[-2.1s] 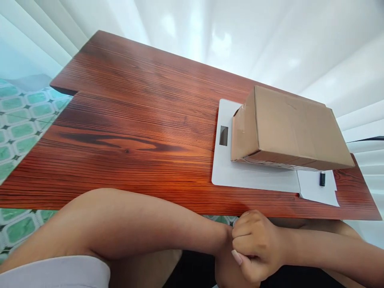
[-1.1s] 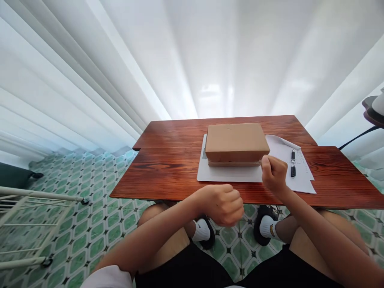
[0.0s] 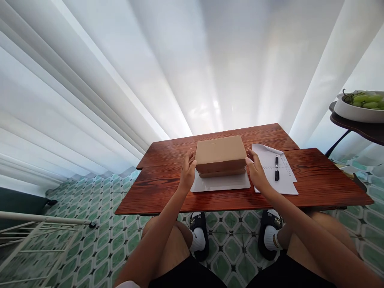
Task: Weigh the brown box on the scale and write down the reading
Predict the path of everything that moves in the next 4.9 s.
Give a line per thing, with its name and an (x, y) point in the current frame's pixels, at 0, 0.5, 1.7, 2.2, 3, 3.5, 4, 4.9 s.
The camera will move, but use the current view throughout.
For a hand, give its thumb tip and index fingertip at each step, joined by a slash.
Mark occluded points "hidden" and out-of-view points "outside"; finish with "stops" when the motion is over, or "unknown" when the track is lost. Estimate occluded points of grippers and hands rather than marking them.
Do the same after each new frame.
brown cardboard box: (221, 155) (223, 155) (221, 153) (205, 152) (170, 160) (171, 164) stops
left hand: (195, 160)/(192, 149) (194, 161)/(194, 153) (191, 160)/(194, 150) (172, 161)/(178, 152) (136, 175)/(139, 165) (139, 177)/(142, 168) (140, 179)/(143, 169) (154, 161)/(144, 145)
right hand: (248, 158)/(247, 149) (246, 157)/(243, 149) (245, 157)/(241, 163) (223, 154)/(220, 151) (184, 157)/(182, 152) (181, 161)/(180, 157) (183, 162)/(180, 159) (217, 147)/(212, 149)

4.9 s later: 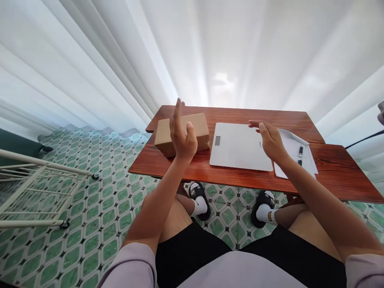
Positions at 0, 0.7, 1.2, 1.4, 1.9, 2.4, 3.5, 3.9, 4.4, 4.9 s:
black pen: (301, 155) (301, 155) (301, 155) (300, 156) (306, 142) (332, 150) (325, 154) stops
left hand: (188, 124)/(180, 100) (319, 181)/(333, 179) (310, 188)/(309, 188) (309, 187)/(306, 188) stops
right hand: (261, 123)/(248, 124) (308, 147)/(304, 149) (300, 154)/(295, 154) (301, 154)/(295, 155) (309, 151)/(300, 144) (322, 140)/(315, 140) (299, 148)/(306, 156) stops

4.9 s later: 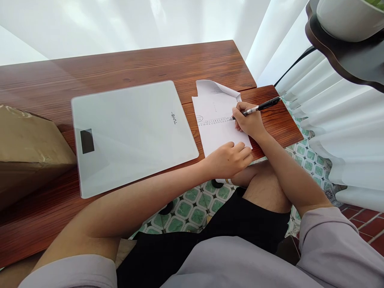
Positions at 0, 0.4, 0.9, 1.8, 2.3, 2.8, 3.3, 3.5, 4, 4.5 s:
brown cardboard box: (28, 154) (28, 154) (28, 154) (28, 154) (28, 154) (28, 154) (28, 154) (28, 154) (28, 154) outside
black pen: (257, 108) (255, 108) (264, 109) (227, 105) stops
left hand: (244, 159)/(241, 161) (244, 158)/(241, 160) (244, 158)/(241, 160) (243, 158)/(242, 160) (248, 160)/(243, 162) (196, 168)/(198, 164) outside unknown
right hand: (230, 109)/(239, 118) (230, 109)/(239, 119) (238, 100)/(244, 112) (239, 109)/(235, 102) (222, 96)/(224, 111) (209, 108)/(212, 121) (189, 112)/(190, 122) (154, 111)/(154, 117) outside/(17, 99) unknown

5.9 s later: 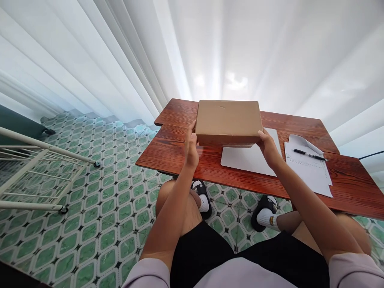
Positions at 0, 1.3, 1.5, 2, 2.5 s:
brown cardboard box: (229, 122) (272, 134) (271, 135) (269, 136) (273, 136)
left hand: (193, 132)/(197, 121) (232, 143)/(240, 132) (232, 143)/(239, 132) (233, 144)/(238, 133) (234, 148)/(233, 130)
right hand: (258, 132)/(250, 122) (309, 147)/(288, 140) (308, 147)/(287, 140) (305, 148)/(287, 140) (317, 154)/(305, 149)

